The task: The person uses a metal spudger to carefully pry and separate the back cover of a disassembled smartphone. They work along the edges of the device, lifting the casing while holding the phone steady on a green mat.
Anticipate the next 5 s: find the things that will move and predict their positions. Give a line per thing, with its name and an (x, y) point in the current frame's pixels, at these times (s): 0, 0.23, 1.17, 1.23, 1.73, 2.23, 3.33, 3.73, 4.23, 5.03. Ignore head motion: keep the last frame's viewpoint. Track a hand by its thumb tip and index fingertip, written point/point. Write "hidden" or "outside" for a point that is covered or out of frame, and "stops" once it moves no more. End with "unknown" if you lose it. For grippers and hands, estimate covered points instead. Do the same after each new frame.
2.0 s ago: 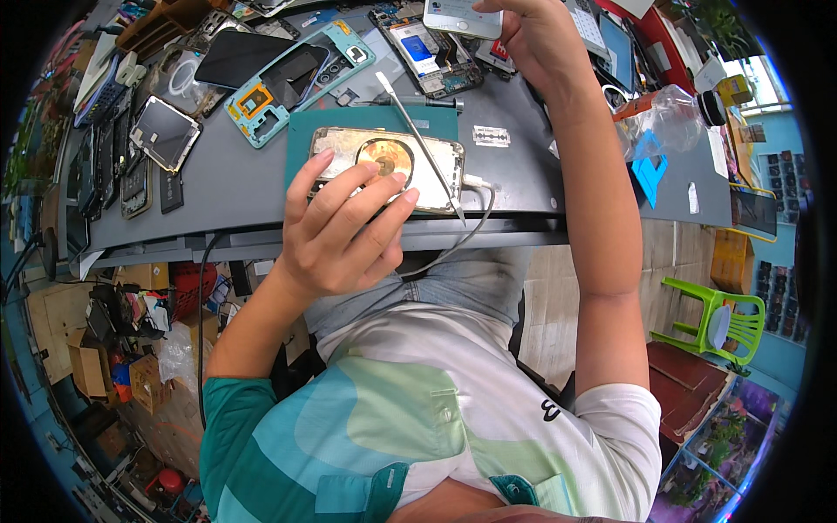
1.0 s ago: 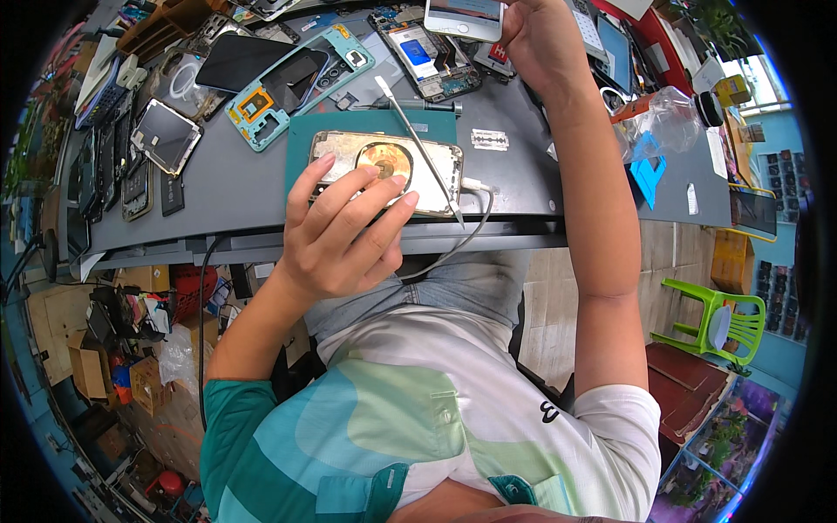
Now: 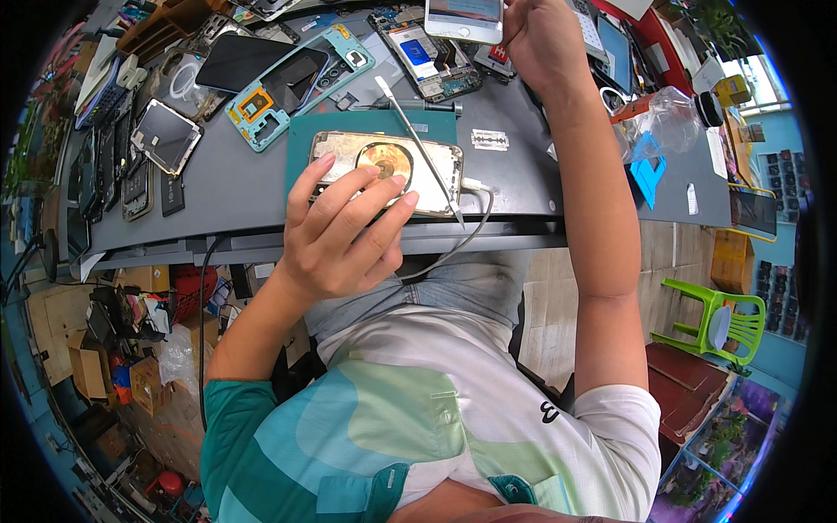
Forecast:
white smartphone: (463, 18) (462, 18) (468, 23) (469, 23) (460, 21) (458, 21) (465, 24) (465, 25) (466, 25) (487, 29)
right hand: outside outside outside outside (488, 2)/outside (488, 9)/outside outside outside outside outside

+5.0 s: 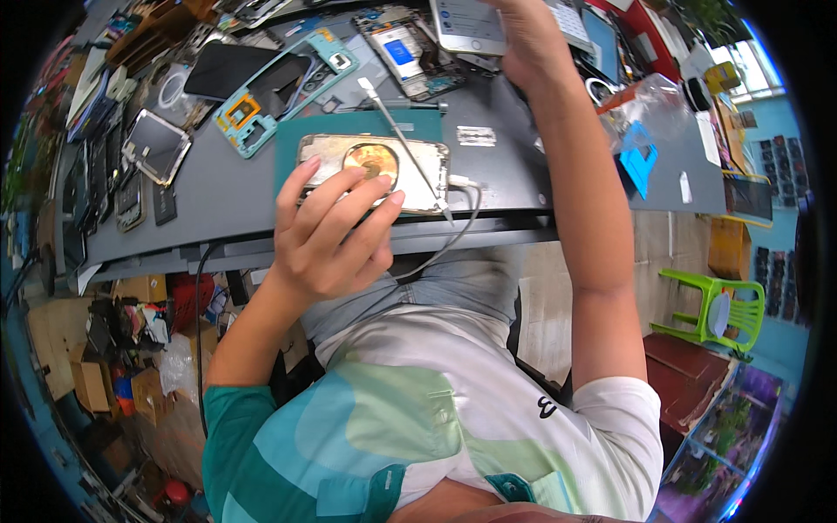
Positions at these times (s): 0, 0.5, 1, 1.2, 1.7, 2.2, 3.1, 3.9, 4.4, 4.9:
white smartphone: (468, 25) (557, 22) (709, 143) (681, 156) (663, 174) stops
metal spudger: (408, 148) (408, 148) (408, 148) (408, 148) (408, 148) (408, 148) (563, 138) (526, 210) (537, 194) (531, 194)
left hand: (369, 225)/(396, 198) (369, 221)/(397, 195) (368, 223)/(394, 196) (372, 220)/(398, 193) (376, 231)/(400, 210) (374, 231)/(397, 215) (377, 238)/(405, 220) (399, 232)/(428, 214) stops
right hand: outside outside (706, 137)/(715, 141) (672, 150)/(695, 158) (699, 155)/(717, 161) (412, 168)/(423, 116) (622, 130)/(593, 71) (533, 228)/(517, 200) (559, 208)/(527, 186) (549, 210)/(516, 186)

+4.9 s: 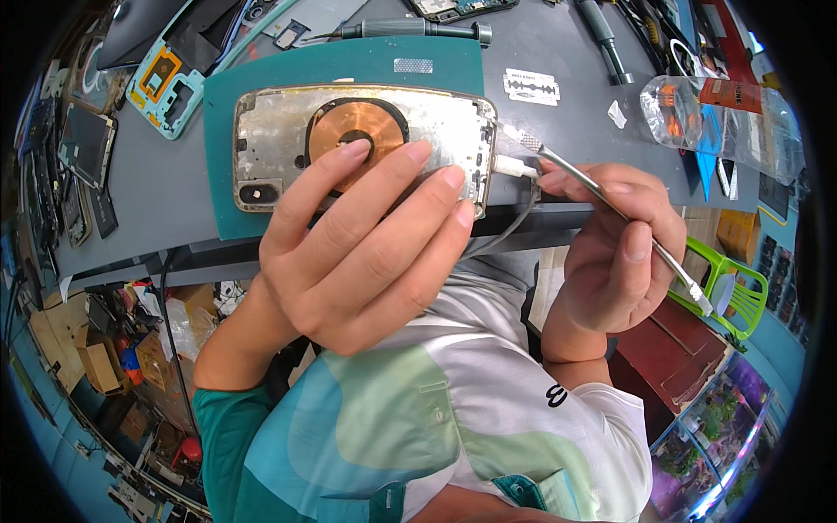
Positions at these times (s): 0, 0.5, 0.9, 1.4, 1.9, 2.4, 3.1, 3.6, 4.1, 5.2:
metal spudger: (619, 209) (609, 210) (608, 206) (614, 209) (612, 210) (607, 209) (601, 226) (588, 247) (577, 261) (553, 290)
right hand: (639, 240)/(591, 182) (632, 238)/(593, 182) (620, 231)/(589, 177) (638, 241)/(601, 179) (629, 235)/(591, 181) (621, 233)/(592, 171) (587, 239)/(589, 205) (566, 257)/(569, 211) (553, 247)/(555, 209) (527, 247)/(528, 219)

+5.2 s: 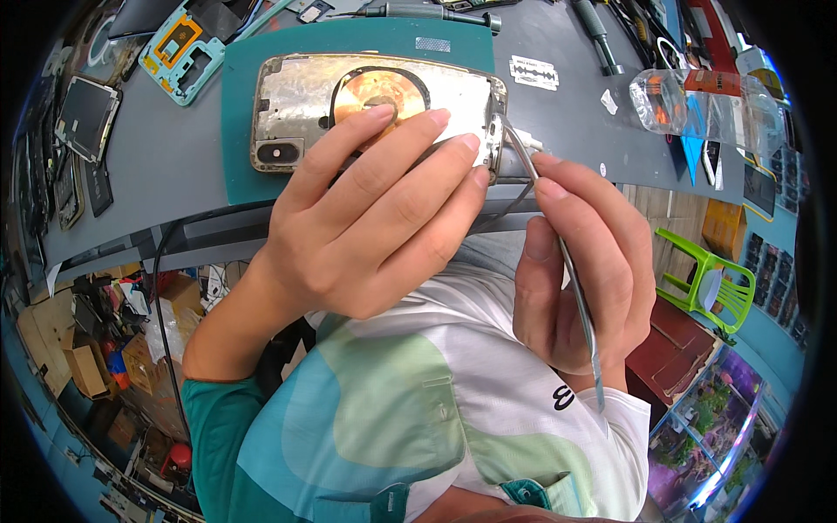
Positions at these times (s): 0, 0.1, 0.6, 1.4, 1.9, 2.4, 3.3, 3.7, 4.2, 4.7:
metal spudger: (565, 248) (569, 245) (557, 251) (572, 173) (672, 153) (514, 53) (544, 2) stops
left hand: (435, 185)/(465, 178) (434, 185)/(465, 178) (433, 188)/(464, 178) (420, 224)/(452, 211) (415, 213)/(444, 182) (415, 209)/(441, 168) (418, 240)/(433, 205) (412, 220)/(436, 173) (411, 208)/(433, 165) (412, 208)/(430, 167)
right hand: (534, 215)/(540, 179) (534, 212)/(546, 175) (532, 207)/(536, 171) (553, 184)/(539, 143) (691, 136)/(639, 87) (535, 73)/(525, 17) (556, 89)/(564, 59) (563, 74)/(567, 48) (495, 120)/(445, 69) (476, 123)/(413, 66)

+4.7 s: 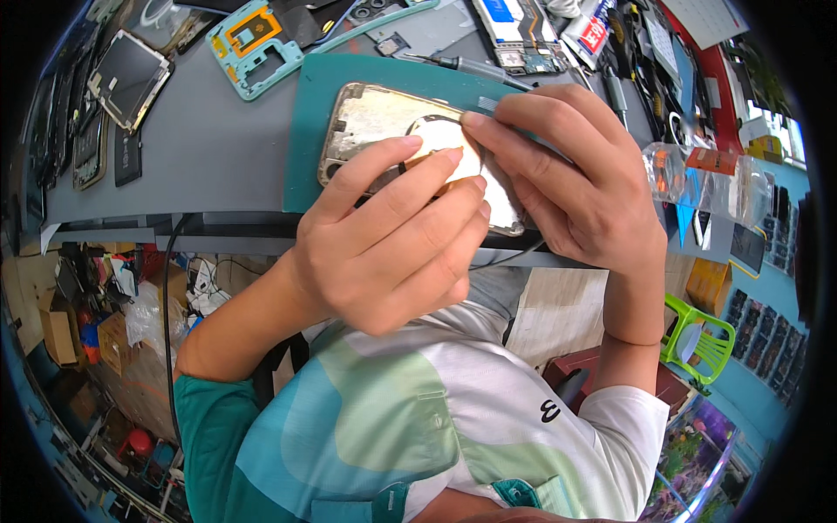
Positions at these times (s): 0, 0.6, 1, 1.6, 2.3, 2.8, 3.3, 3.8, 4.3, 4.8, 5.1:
metal spudger: (577, 72) (577, 72) (577, 72) (622, 132) (612, 209) (602, 210) (606, 192) (610, 192) (606, 194) (611, 187) (613, 182)
left hand: (446, 244)/(467, 210) (432, 229)/(461, 198) (433, 236)/(469, 205) (437, 252)/(470, 216) (441, 249)/(471, 212) (450, 249)/(476, 217) (466, 258)/(476, 220) (468, 261)/(476, 219) (458, 251)/(477, 218) (453, 245)/(479, 218) (451, 245)/(477, 217)
right hand: (509, 177)/(472, 121) (480, 198)/(463, 129) (587, 121)/(604, 101) (635, 99)/(625, 53) (574, 205)/(566, 140) (537, 203)/(539, 157) (542, 188)/(538, 155) (545, 185)/(543, 154) (543, 185)/(538, 151) (550, 179)/(542, 150) (552, 179)/(543, 148)

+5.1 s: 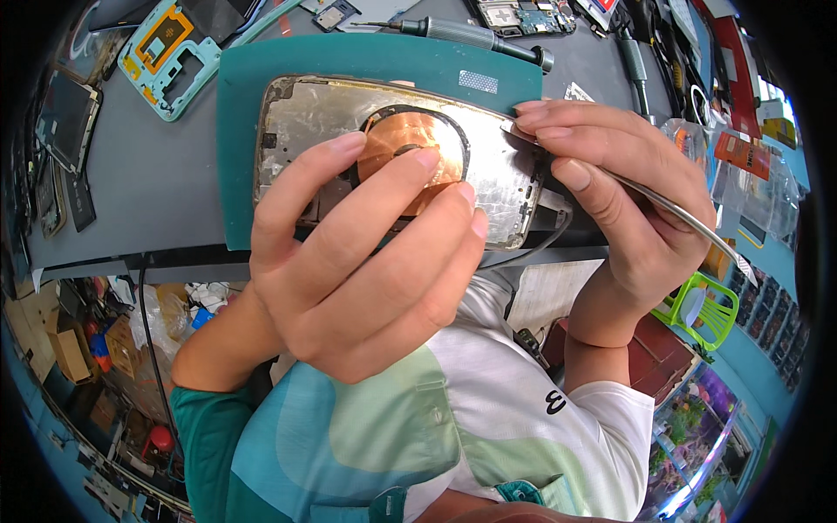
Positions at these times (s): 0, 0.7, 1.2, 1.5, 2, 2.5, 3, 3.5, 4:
metal spudger: (641, 188) (646, 184) (646, 178) (650, 175) (649, 170) (649, 168) (650, 166) (659, 160) (643, 169)
right hand: (564, 178)/(551, 135) (566, 173)/(555, 133) (568, 168)/(557, 128) (570, 169)/(559, 128) (573, 165)/(558, 128) (576, 163)/(559, 128) (574, 166)/(558, 125) (576, 162)/(560, 120) (570, 166)/(555, 124)

